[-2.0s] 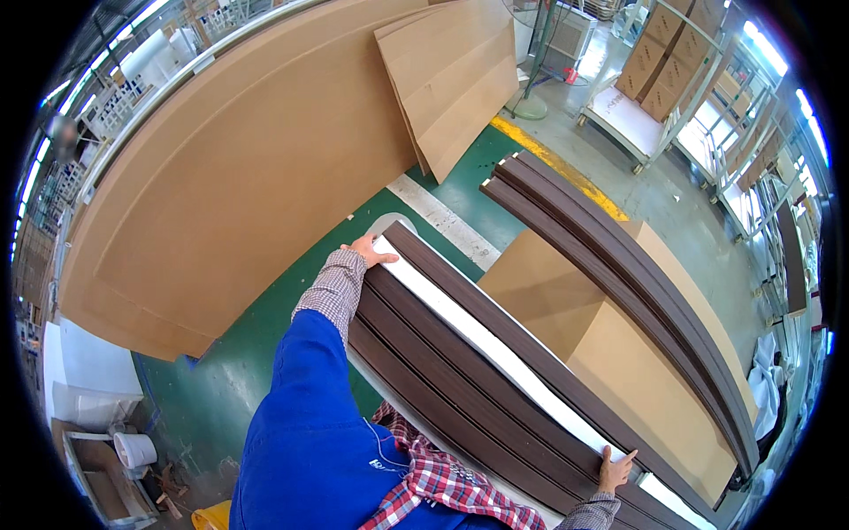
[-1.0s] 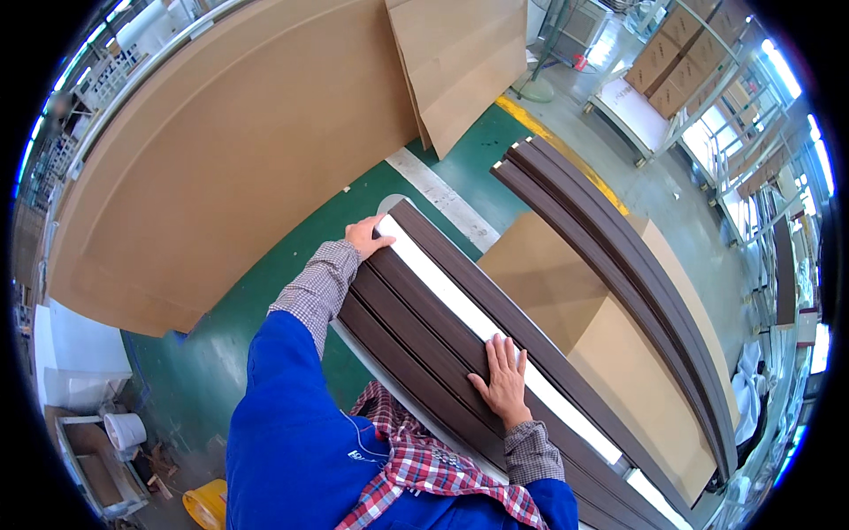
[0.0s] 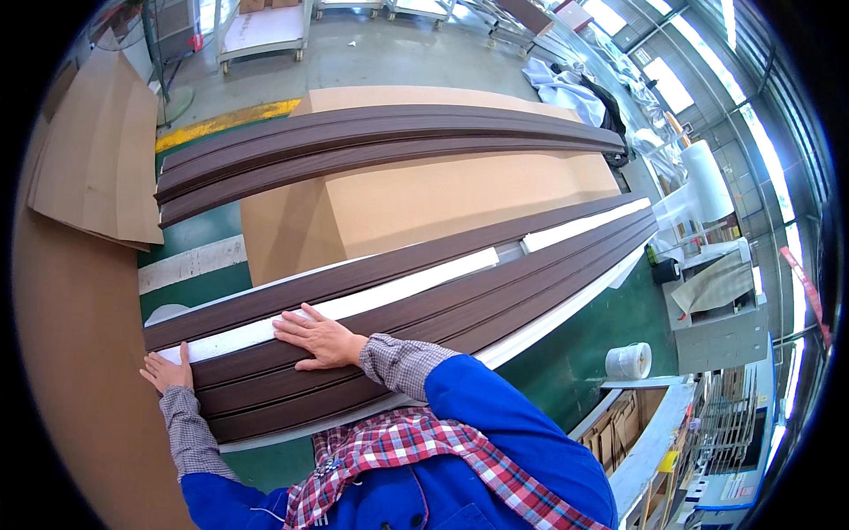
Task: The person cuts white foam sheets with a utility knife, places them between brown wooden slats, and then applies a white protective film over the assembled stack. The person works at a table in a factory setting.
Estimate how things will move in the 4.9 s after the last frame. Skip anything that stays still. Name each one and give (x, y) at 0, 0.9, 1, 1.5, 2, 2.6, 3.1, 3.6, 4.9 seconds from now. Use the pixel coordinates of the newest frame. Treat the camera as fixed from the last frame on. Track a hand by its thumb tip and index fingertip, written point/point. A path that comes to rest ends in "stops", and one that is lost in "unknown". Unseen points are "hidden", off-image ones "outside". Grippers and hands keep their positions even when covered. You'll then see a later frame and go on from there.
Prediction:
long white foam strip: (332, 310) (407, 292) (414, 290) (400, 301) stops
right hand: (299, 367)/(277, 330) (419, 296)/(437, 263) (434, 287)/(458, 259) (435, 286)/(459, 260) (446, 407)/(466, 381) (490, 497)/(492, 496) (528, 514)/(529, 513) (629, 510)/(632, 510) (660, 494)/(663, 493)

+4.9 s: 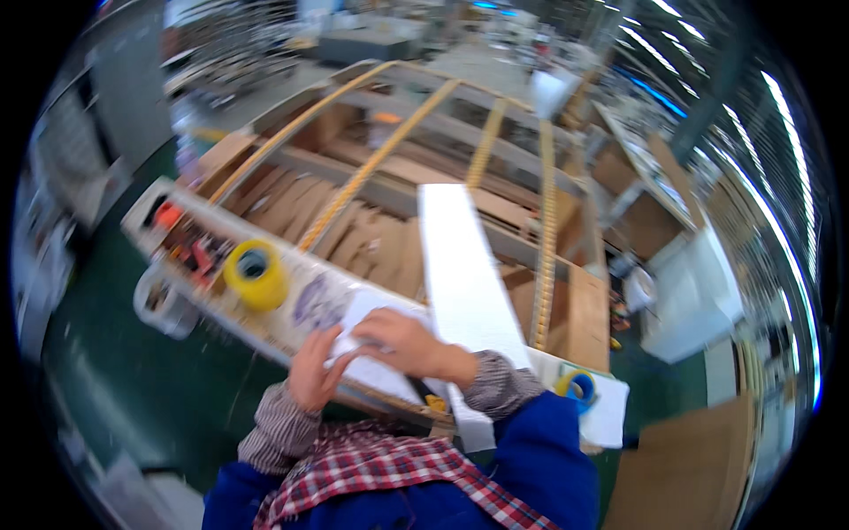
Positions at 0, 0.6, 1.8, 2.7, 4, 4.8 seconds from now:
small purple-marked foam scraps: (348, 347) (237, 483) hidden hidden hidden hidden
left hand: (349, 359)/(338, 329) (219, 488)/(204, 465) unknown
right hand: (362, 352)/(357, 336) (256, 483)/(244, 471) unknown

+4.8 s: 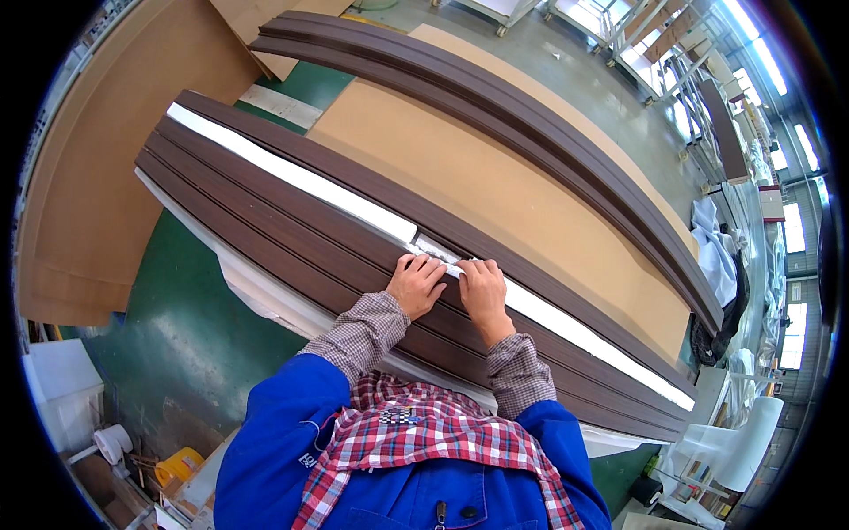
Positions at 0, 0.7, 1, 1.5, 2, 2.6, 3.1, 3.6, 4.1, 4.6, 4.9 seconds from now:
left hand: (443, 286)/(444, 267) (415, 256)/(423, 240) (416, 253)/(427, 242) (420, 246)/(423, 237) (433, 249)/(431, 235) (424, 232)/(427, 219) (389, 227)/(392, 208) (380, 228)/(383, 208) (388, 207)/(399, 196) (532, 440)/(539, 437) (502, 529)/(507, 526)
right hand: (462, 276)/(460, 264) (460, 271)/(457, 265) (454, 270)/(454, 264) (456, 270)/(456, 268) (471, 261)/(470, 258) (492, 283)/(498, 272) (496, 292)/(506, 281) (517, 391)/(528, 385) (486, 457)/(494, 454) outside outside

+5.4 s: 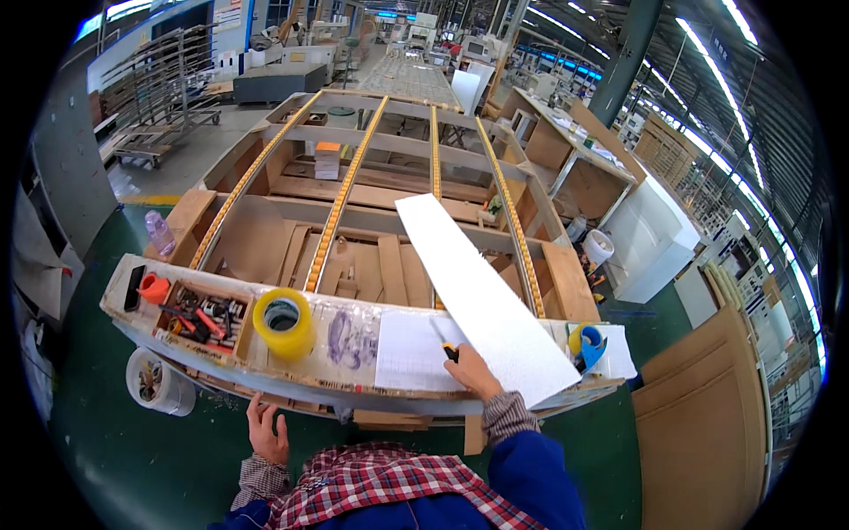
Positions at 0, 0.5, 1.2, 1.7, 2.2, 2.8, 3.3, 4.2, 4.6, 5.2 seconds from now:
white foam sheet: (475, 298) (466, 290) (482, 286) (467, 290) (381, 303) (377, 282) (370, 308) (367, 315) (369, 318) (366, 310)
yellow and black utility knife: (448, 348) (520, 303) (598, 247) (587, 232) (530, 270) (396, 348) (350, 376) (384, 390) (421, 396) (384, 365)
left hand: (281, 421)/(276, 410) (325, 400)/(322, 392) (347, 271)/(321, 271) (351, 282)/(343, 293) (339, 332)/(338, 339) (338, 368)/(340, 376) (335, 400)/(338, 401) (334, 397)/(339, 403) (336, 403)/(341, 406) (332, 406)/(336, 406)
right hand: (451, 362)/(461, 357) (508, 317)/(521, 317) (598, 273)/(596, 256) (593, 254)/(589, 237) (457, 208)/(456, 195) (376, 333)/(364, 324) (372, 384)/(348, 366) (406, 399)/(381, 382) (449, 405)/(420, 390) (398, 390)/(384, 356)

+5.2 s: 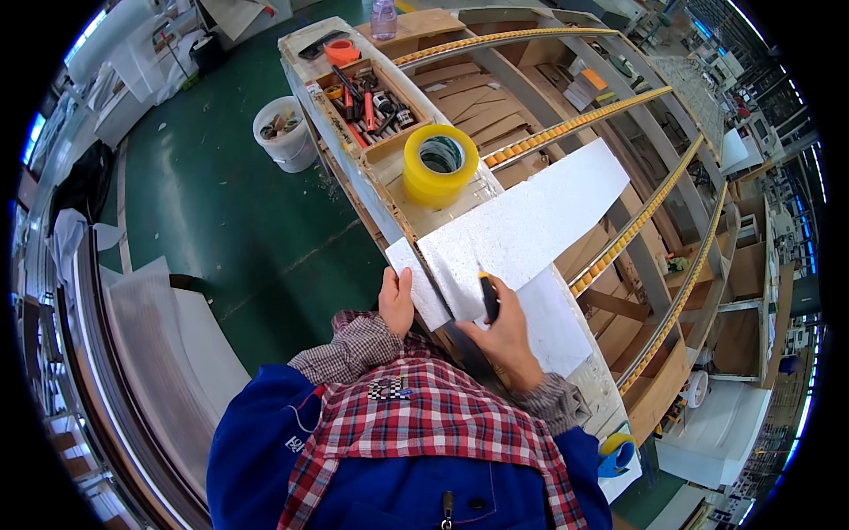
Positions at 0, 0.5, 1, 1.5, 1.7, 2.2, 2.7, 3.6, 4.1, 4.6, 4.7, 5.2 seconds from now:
white foam sheet: (527, 227) (527, 227) (527, 227) (518, 230) (516, 229) (512, 233) (512, 238) (512, 228) stops
yellow and black utility knife: (487, 289) (462, 286) (452, 288) (439, 267) (433, 265) (444, 292) (482, 357) (456, 282) (445, 295) (456, 282) (449, 265) (429, 260)
short white foam strips: (418, 284) (422, 280) (422, 275) (413, 260) (411, 259) (412, 262) (413, 268) (400, 274) (407, 275) (407, 268) (407, 270) (405, 262)
left hand: (404, 271)/(407, 274) (414, 270)/(418, 271) (416, 267)/(427, 278) (416, 269)/(423, 269) (416, 269)/(423, 270) (414, 270)/(419, 271) (411, 271)/(418, 266) (392, 261)/(401, 264) (394, 258)/(408, 262) (407, 262)/(416, 257) stops
right hand: (470, 319)/(493, 280) (449, 317)/(474, 274) (441, 318)/(461, 276) (444, 289)/(445, 268) (437, 285)/(436, 265) (451, 313)/(448, 293) (489, 379)/(485, 353) (452, 305)/(464, 272) (444, 316)/(454, 285) (449, 308)/(458, 279) (445, 290)/(449, 265) (432, 279)/(432, 259)

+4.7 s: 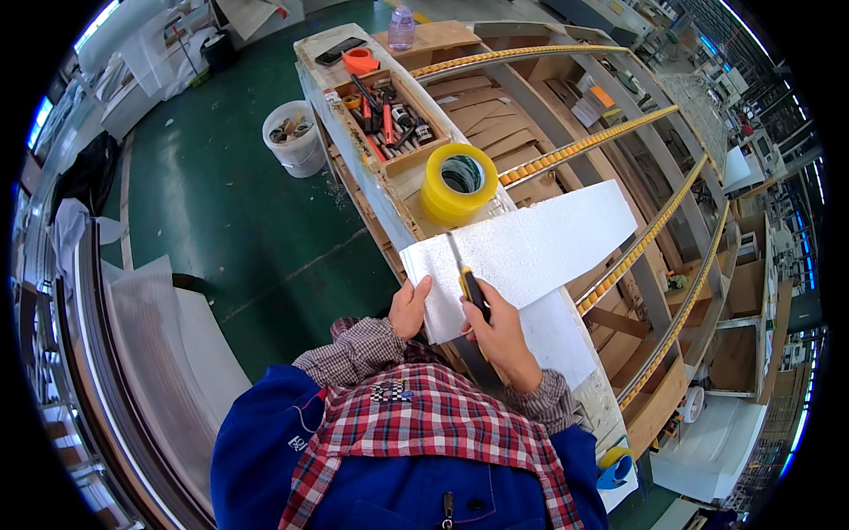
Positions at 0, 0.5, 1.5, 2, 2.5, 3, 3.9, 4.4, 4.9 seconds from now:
white foam sheet: (528, 252) (529, 251) (557, 254) stops
yellow and black utility knife: (470, 284) (450, 278) (539, 365) (543, 359) (543, 372) (543, 372) hidden hidden hidden
short white foam strips: (423, 285) (422, 277) (383, 267) (492, 331) (491, 432) (393, 497) outside outside outside
left hand: (424, 278)/(432, 273) (427, 281)/(432, 275) (372, 257)/(387, 253) (501, 305)/(508, 308) (488, 427)/(491, 427) (372, 491)/(389, 497) (215, 529)/outside outside outside
right hand: (465, 308)/(468, 283) (452, 297)/(452, 277) (525, 379)/(537, 357) (523, 376)/(546, 367) (452, 439)/(488, 453) (353, 486)/(382, 504) (206, 512)/(203, 521) outside outside

